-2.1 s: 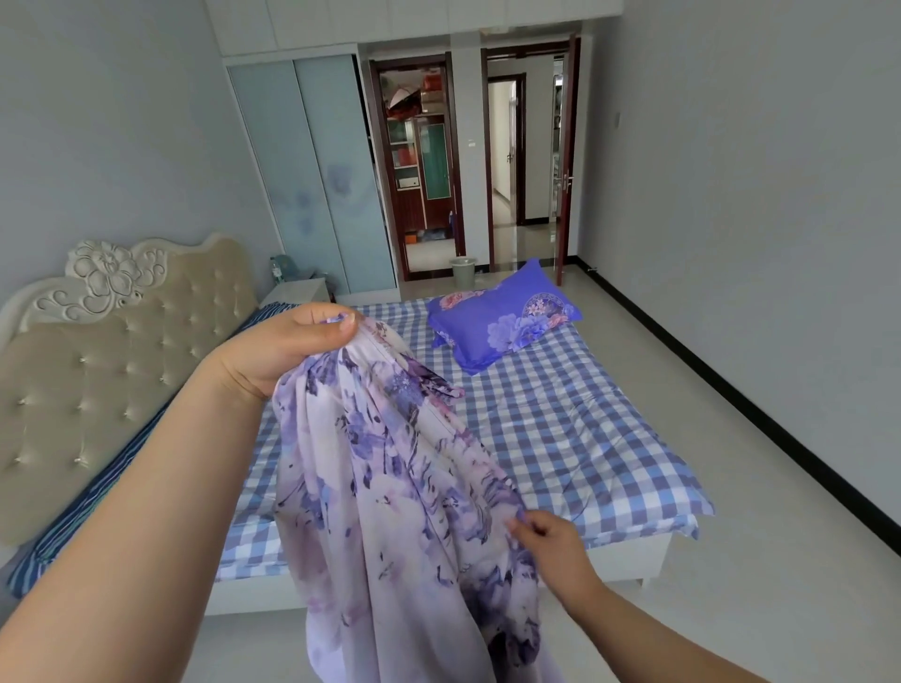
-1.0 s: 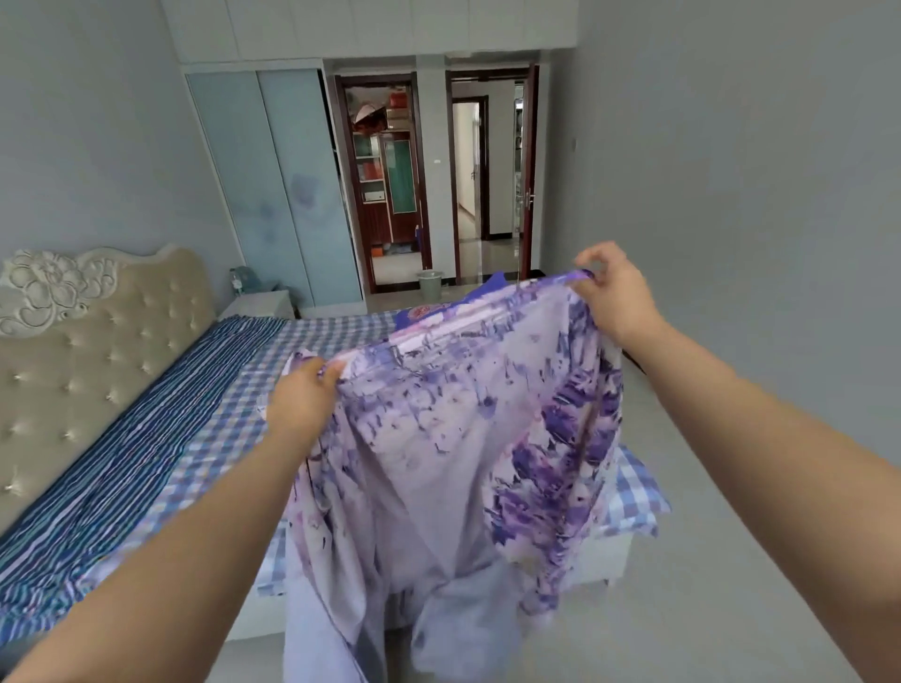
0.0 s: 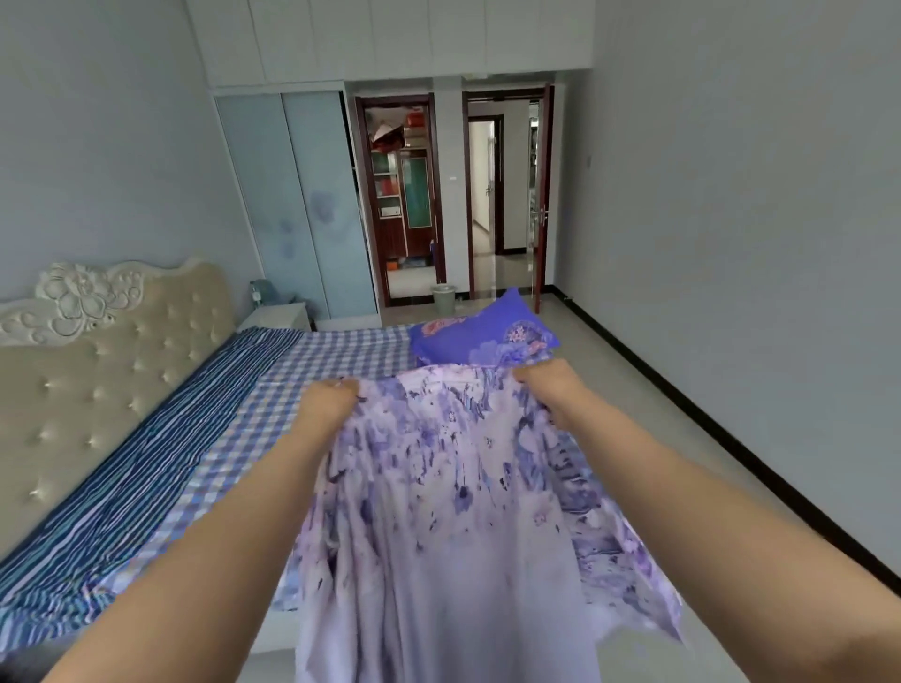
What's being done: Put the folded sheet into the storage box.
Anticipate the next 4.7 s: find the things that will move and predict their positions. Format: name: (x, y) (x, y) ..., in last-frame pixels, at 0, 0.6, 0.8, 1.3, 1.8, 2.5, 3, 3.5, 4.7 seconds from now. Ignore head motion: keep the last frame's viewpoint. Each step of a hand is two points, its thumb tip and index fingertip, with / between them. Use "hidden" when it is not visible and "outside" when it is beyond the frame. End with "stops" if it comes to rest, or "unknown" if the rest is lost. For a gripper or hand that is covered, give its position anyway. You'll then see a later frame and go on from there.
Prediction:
purple floral sheet: (458, 528) (464, 549) (467, 555) (456, 542) (469, 544) (454, 543) (465, 547) (456, 543) (499, 562)
left hand: (353, 383)/(354, 401) (476, 401)/(479, 390) (471, 397)/(476, 390) (463, 383)/(465, 377) (425, 359)/(424, 354) (457, 359)/(451, 359) (414, 347)/(392, 357) (419, 313)/(407, 328) (386, 342)/(359, 359)
right hand: (513, 376)/(522, 382) (461, 397)/(444, 399) (488, 432)/(478, 388) (499, 457)/(517, 465) (547, 482)/(536, 447) (495, 480)/(512, 462) (580, 495)/(590, 513) (558, 583)/(585, 590) (638, 473)/(668, 495)

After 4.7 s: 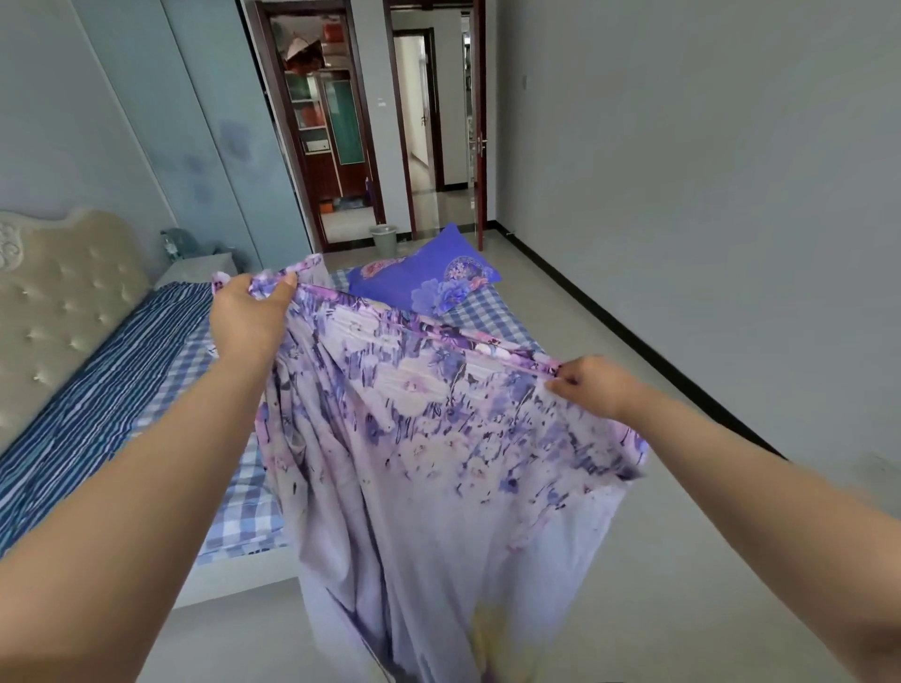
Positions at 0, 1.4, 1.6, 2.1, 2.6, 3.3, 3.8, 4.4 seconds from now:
purple floral sheet: (422, 472) (416, 479) (410, 481) (400, 508) (408, 512) (404, 508) (379, 500) (374, 493)
left hand: (288, 271)/(264, 293) (259, 325)/(224, 330) (250, 326)/(214, 337) (401, 332)/(394, 272) (394, 345)/(386, 361) (386, 314)/(377, 338) (361, 311)/(357, 331) (361, 341)/(353, 365)
right hand: (549, 380)/(574, 396) (557, 280)/(561, 284) (546, 280)/(544, 298) (398, 306)/(422, 320) (420, 366)/(423, 365) (455, 402)/(415, 387) (421, 384)/(414, 371) (446, 326)/(428, 332)

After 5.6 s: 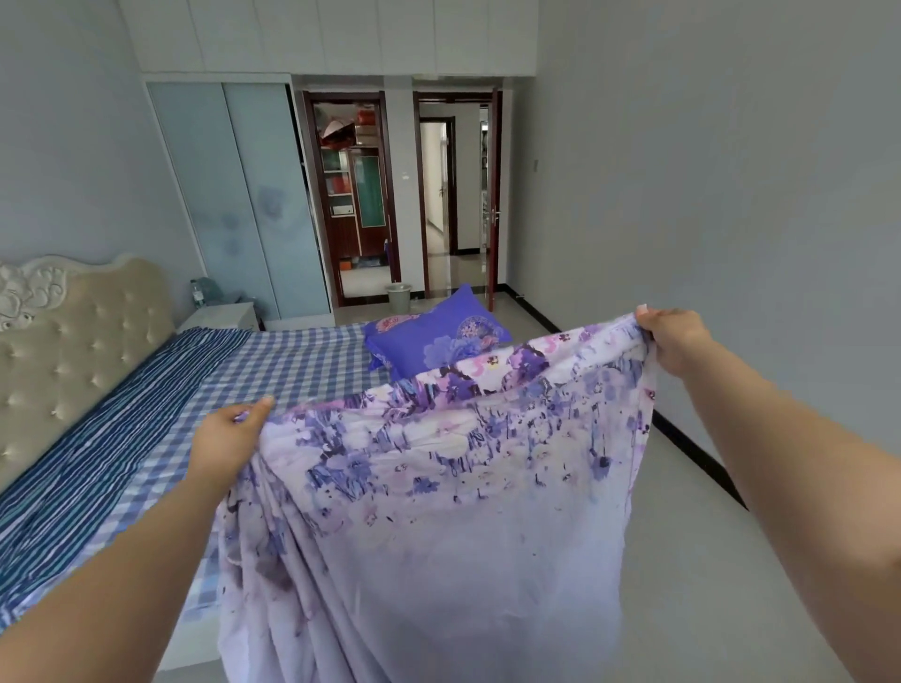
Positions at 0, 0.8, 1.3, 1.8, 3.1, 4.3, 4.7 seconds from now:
purple floral sheet: (436, 521) (468, 539) (424, 534) (413, 420) (494, 332) (494, 340) (496, 345)
left hand: (271, 395)/(256, 420) (361, 396)/(341, 411) (327, 353)/(323, 378) (332, 232)/(346, 258) (487, 244)/(493, 258) (473, 267)/(481, 280) (482, 277)/(489, 288)
right hand: (632, 310)/(635, 324) (553, 261)/(554, 286) (497, 322)/(514, 332) (463, 255)/(464, 238) (489, 284)/(499, 288) (479, 310)/(480, 305) (485, 309)/(486, 308)

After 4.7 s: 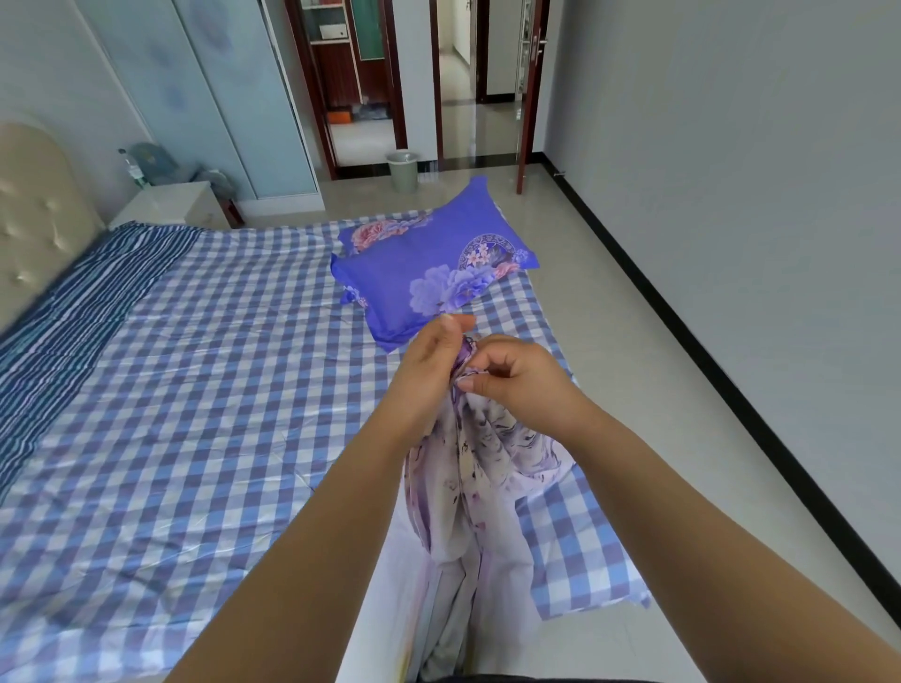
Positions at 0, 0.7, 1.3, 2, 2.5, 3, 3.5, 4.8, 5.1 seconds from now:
purple floral sheet: (472, 514) (461, 509) (456, 512) (431, 522) (410, 559) (394, 561) (389, 551) outside outside
left hand: (454, 309)/(478, 322) (462, 366)/(476, 373) (423, 383)/(423, 398) (327, 399)/(342, 404) (315, 484)/(342, 476) (289, 495)/(322, 478) (235, 425)/(237, 428) unknown
right hand: (460, 382)/(463, 383) (464, 373)/(476, 378) (454, 415)/(487, 423) (446, 530)/(451, 510) (413, 480)/(423, 481) (445, 483)/(444, 480) (446, 457)/(445, 451) outside outside

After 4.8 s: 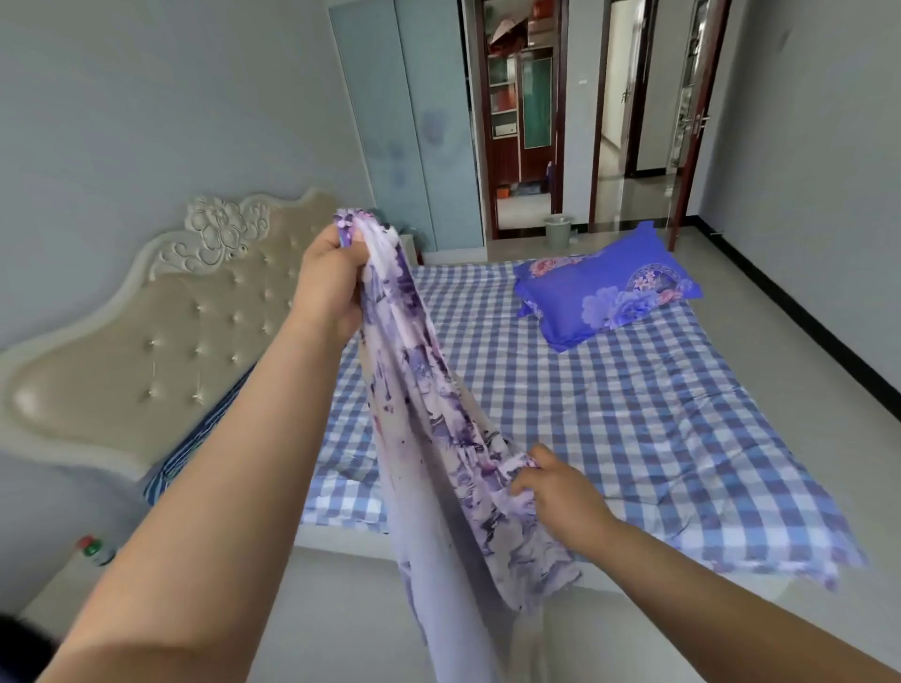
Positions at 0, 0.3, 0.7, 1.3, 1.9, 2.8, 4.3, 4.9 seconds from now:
purple floral sheet: (450, 472) (448, 481) (455, 511) (551, 527) (591, 458) (552, 416) (534, 423) (504, 420)
left hand: (379, 257)/(386, 238) (399, 263)/(415, 244) (423, 254)/(445, 235) (359, 262)/(369, 274) (329, 240)/(335, 254) (325, 265)/(331, 290) (469, 209)/(441, 204) (513, 176)/(484, 199)
right hand: (532, 492)/(509, 484) (583, 466)/(562, 454) (523, 504)/(512, 513) (654, 521)/(649, 540) (734, 366)/(753, 360) (713, 237)/(736, 261) (544, 237)/(549, 251) (561, 360)/(566, 361)

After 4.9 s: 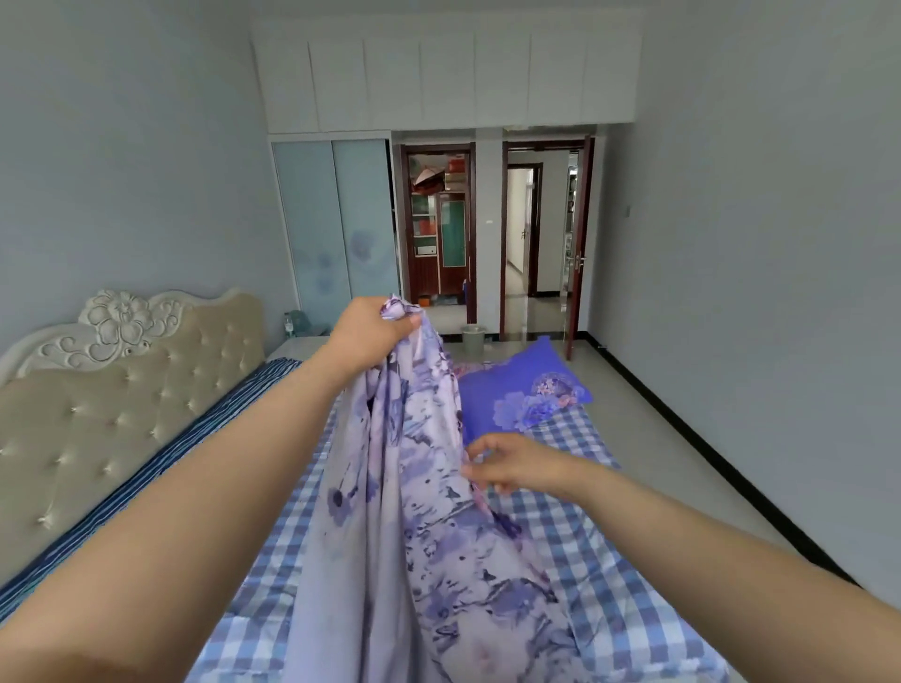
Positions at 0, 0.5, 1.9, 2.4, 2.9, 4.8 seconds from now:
purple floral sheet: (408, 521) (398, 522) (401, 578) (400, 572) (420, 585) (429, 599)
left hand: (418, 313)/(394, 330) (363, 298)/(360, 308) (314, 366)/(310, 380) (344, 337)/(344, 348) (334, 370)/(315, 362) (314, 404)/(303, 402)
right hand: (457, 462)/(463, 463) (412, 555)/(415, 515) (574, 633)/outside outside (529, 682)/outside (698, 654)/(685, 633)

